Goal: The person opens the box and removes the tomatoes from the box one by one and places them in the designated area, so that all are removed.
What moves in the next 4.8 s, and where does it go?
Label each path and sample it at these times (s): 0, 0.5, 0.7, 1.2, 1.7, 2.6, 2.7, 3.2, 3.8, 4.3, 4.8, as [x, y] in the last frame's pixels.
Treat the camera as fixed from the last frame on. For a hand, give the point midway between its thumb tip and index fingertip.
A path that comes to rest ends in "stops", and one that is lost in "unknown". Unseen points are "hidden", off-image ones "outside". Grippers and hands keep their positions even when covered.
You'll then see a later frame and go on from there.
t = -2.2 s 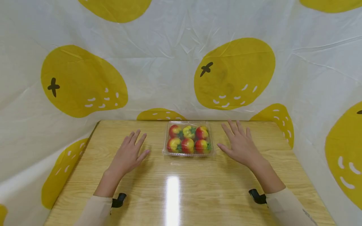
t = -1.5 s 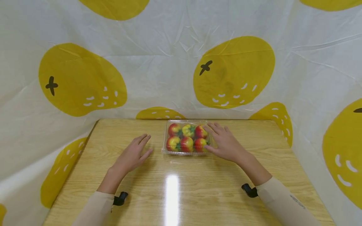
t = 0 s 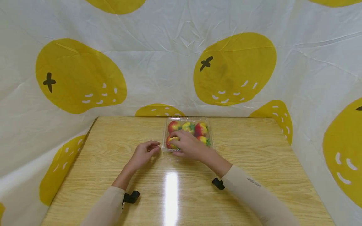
right hand: [173, 150] [170, 151] [170, 151] [168, 151] [168, 149] [168, 149] [169, 149] [167, 148] stops

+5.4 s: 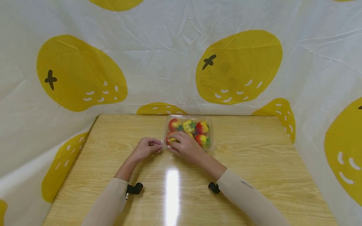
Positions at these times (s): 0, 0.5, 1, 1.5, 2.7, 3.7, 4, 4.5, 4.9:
red and yellow tomato: [202, 141] [202, 141] [202, 141] [202, 141] [202, 141] [198, 142] [196, 141] stops
left hand: [164, 146] [160, 140] [163, 137] [174, 140] [206, 160] [208, 157] [205, 154] [205, 154] [202, 153]
right hand: [173, 149] [187, 148] [202, 145] [212, 144] [220, 151] [214, 152] [210, 153] [208, 154] [206, 154]

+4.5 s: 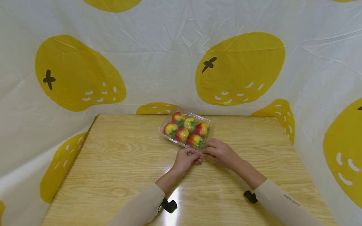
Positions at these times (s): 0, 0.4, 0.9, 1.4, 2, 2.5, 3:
right hand: [208, 155] [206, 155] [204, 155] [204, 155] [204, 153] [204, 152] [202, 148]

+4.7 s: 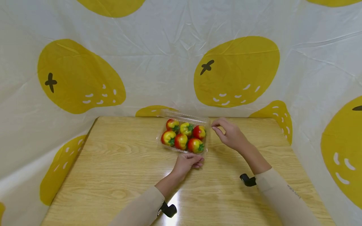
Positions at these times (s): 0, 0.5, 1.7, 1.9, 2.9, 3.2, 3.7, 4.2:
left hand: [206, 158] [206, 161] [164, 156] [159, 151] [160, 133] [162, 134] [164, 138] [164, 139]
right hand: [216, 128] [218, 119] [223, 114] [224, 118] [213, 143] [208, 145] [199, 145] [196, 146]

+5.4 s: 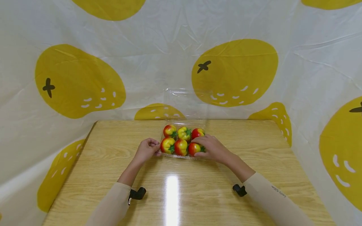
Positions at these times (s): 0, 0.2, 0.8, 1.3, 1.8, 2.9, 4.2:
red and yellow tomato: [196, 149] [196, 148] [197, 147] [195, 149] [197, 148] [222, 138] [233, 127]
right hand: [196, 150] [197, 149] [197, 149] [194, 152] [197, 150] [225, 139] [236, 125]

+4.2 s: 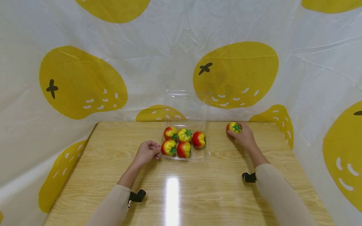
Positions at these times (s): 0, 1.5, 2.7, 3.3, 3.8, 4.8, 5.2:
right hand: [237, 127] [233, 127] [235, 127] [244, 130] [240, 133] [212, 136] [204, 137]

